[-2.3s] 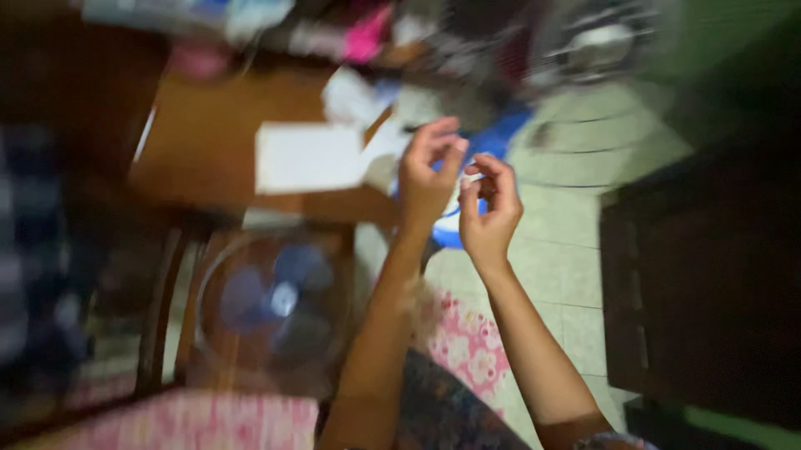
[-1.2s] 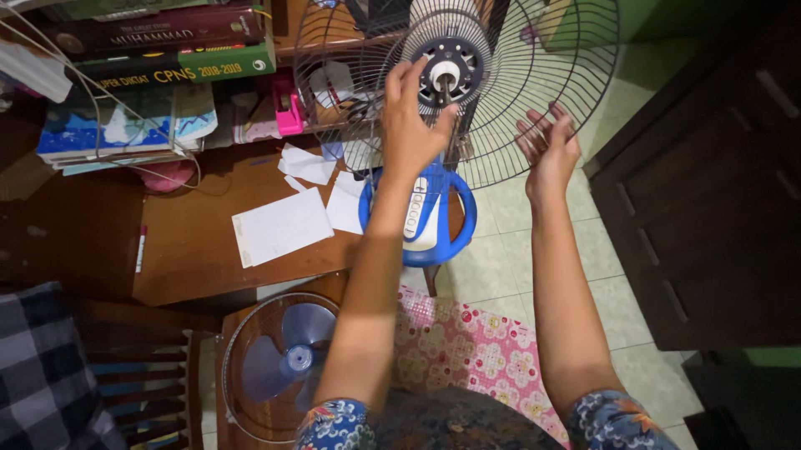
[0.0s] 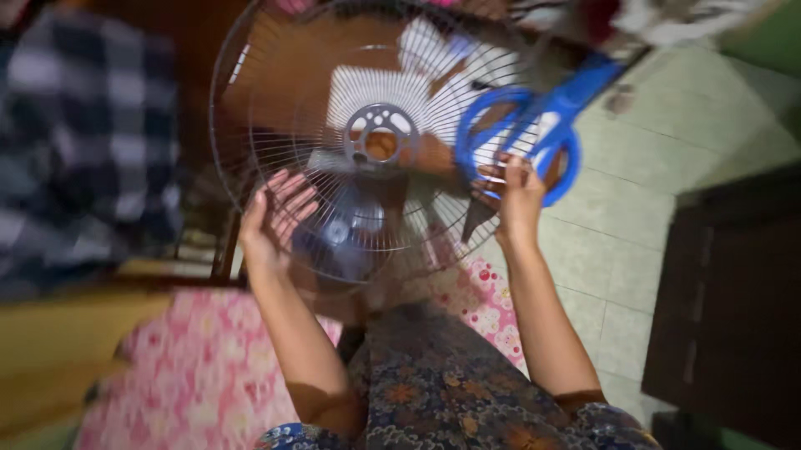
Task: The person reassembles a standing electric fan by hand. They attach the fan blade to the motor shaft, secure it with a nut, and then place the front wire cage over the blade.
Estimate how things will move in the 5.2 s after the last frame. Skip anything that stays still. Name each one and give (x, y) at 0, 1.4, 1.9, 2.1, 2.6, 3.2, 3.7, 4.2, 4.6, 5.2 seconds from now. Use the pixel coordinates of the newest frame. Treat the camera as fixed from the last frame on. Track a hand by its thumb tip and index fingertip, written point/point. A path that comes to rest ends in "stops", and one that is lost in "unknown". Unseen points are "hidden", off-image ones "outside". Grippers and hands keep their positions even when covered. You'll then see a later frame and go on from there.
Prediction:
black wire rear fan guard: (379, 140) (329, 218) (479, 202) (519, 193) (525, 179) (525, 186) (520, 190) (573, 196) (699, 191) outside
left hand: (257, 189)/(283, 172) (247, 284)/(262, 270) (346, 184)/(353, 173) (398, 155)/(405, 146) (416, 140)/(416, 131) (410, 146)/(415, 139) (406, 152)/(412, 143) (465, 142)/(469, 134) (569, 111)/(570, 103) outside
right hand: (518, 157)/(502, 158) (425, 234)/(421, 212) (749, 113)/(800, 76) outside outside outside (728, 17)/outside outside (777, 266)/outside outside

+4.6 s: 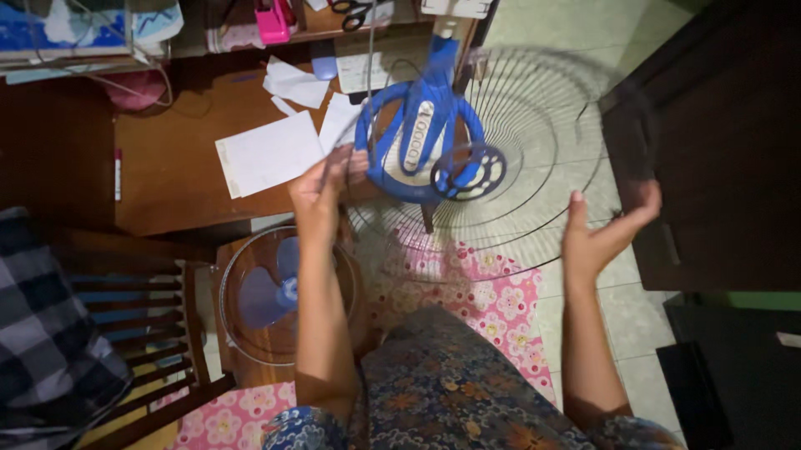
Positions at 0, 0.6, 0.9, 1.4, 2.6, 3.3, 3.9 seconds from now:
black wire rear fan guard: (469, 172) (500, 38) (485, 8) (464, 5) outside outside outside
left hand: (339, 161)/(350, 149) outside (289, 13)/(310, 1) (313, 55)/(328, 42) outside outside outside
right hand: (580, 193)/(644, 177) (677, 72)/(635, 76) (631, 91)/(601, 63) (612, 71)/(584, 53) (605, 16)/(582, 0) (610, 20)/(587, 2) (610, 27)/(589, 17)

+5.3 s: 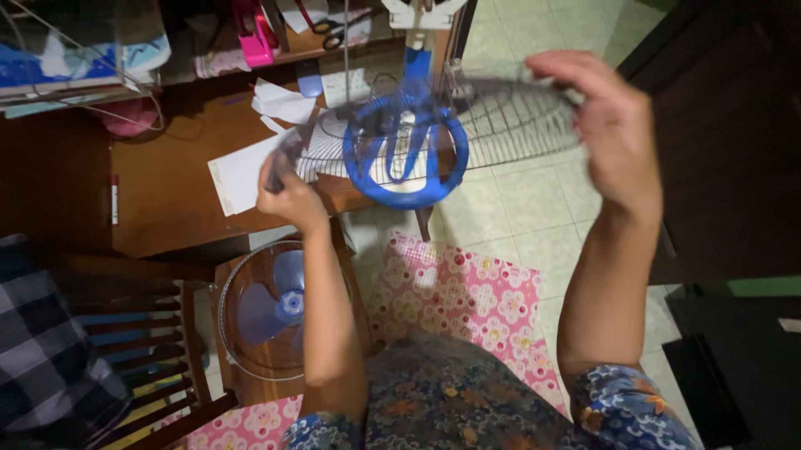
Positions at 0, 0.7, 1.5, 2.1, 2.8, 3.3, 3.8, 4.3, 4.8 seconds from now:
black wire rear fan guard: (425, 119) outside outside outside (433, 13) (442, 6) (442, 4) outside outside
left hand: (281, 155)/(280, 149) outside (249, 17)/(257, 18) (246, 3)/(255, 3) (276, 29)/(192, 28) (438, 13)/outside (430, 16)/outside (405, 80)/(394, 40) (302, 321)/(298, 311)
right hand: (568, 104)/(541, 76) (549, 26)/(540, 12) (541, 66)/(533, 52) (546, 65)/(537, 50) (542, 64)/(544, 51) (478, 81)/(495, 52) (452, 41)/outside (415, 86)/(419, 37) (315, 314)/(296, 302)

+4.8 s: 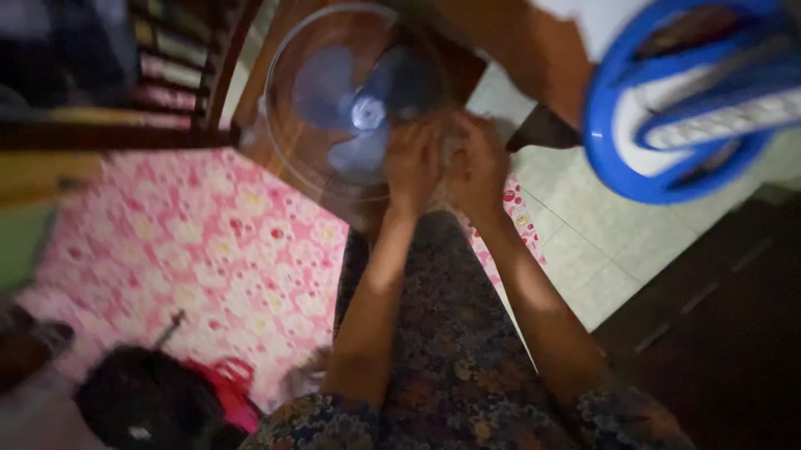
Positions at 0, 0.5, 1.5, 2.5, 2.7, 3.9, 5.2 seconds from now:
white plastic lock nut: (367, 114) (367, 114) outside hidden hidden hidden hidden
left hand: (434, 137)/(439, 122) (355, 121)/(346, 99) (730, 70)/(742, 26) unknown
right hand: (464, 147)/(458, 114) (395, 110)/(395, 82) (711, 87)/outside unknown

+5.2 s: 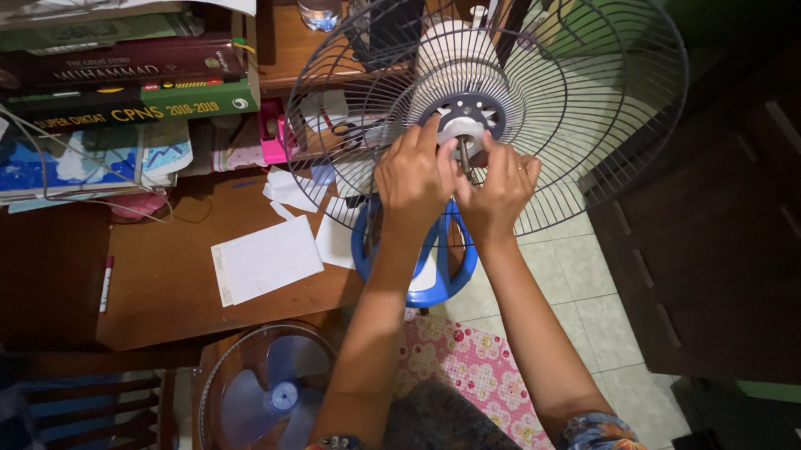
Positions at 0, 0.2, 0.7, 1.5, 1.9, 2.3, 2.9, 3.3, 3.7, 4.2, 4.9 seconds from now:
black wire rear fan guard: (464, 125) (468, 125) (470, 124) (472, 124) (473, 123) (476, 122) (475, 124) (476, 126) (476, 129) (472, 123) (485, 116)
white plastic lock nut: (462, 136) (465, 135) (468, 136) (469, 133) (469, 132) (472, 131) (468, 132) (471, 138) (471, 139) (467, 132) (477, 127)
left hand: (453, 142)/(438, 116) (455, 140)/(439, 116) (438, 149)/(439, 114) (441, 149)/(442, 112) (438, 147)/(441, 110) (440, 150)/(444, 112) (439, 152)/(446, 114) (439, 150)/(444, 116) (442, 145)/(442, 121) (441, 163)/(440, 114) (460, 154)/(450, 110)
right hand: (457, 158)/(483, 137) (460, 174)/(491, 134) (478, 187)/(490, 152) (469, 178)/(477, 198) (465, 154)/(485, 150) (472, 172)/(493, 163) (465, 147)/(495, 114) (442, 143)/(492, 139) (446, 144)/(486, 146) (477, 157)/(486, 138) (479, 139)/(486, 141)

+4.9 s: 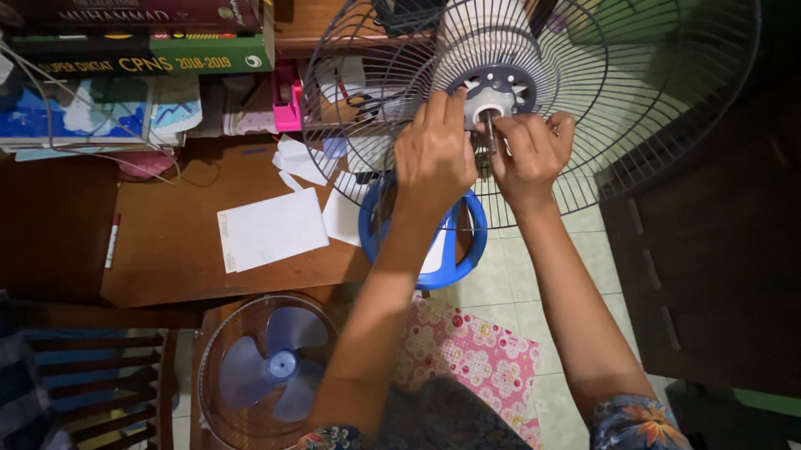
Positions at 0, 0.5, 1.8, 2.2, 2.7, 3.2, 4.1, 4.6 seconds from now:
black wire rear fan guard: (492, 100) (496, 106) hidden hidden hidden hidden (579, 175) (579, 175)
white plastic lock nut: (488, 108) (487, 111) hidden hidden hidden hidden (503, 133) hidden
translucent blue fan blade: (282, 365) (282, 365) (257, 389) (268, 393) (273, 385) (525, 336) (539, 251) (530, 198)
left hand: (469, 135)/(462, 87) (470, 141)/(459, 89) (275, 412)/(265, 410) (297, 409)/(292, 400) (277, 399)/(276, 383) (469, 332)/(507, 324) (471, 199)/(475, 185) (458, 196)/(435, 151)
right hand: (489, 120)/(497, 122) (495, 124)/(496, 122) (312, 384)/(315, 373) (302, 391)/(303, 383) (344, 366)/(342, 338) (525, 313)/(536, 288) (500, 250)/(501, 233) (485, 201)/(488, 175)

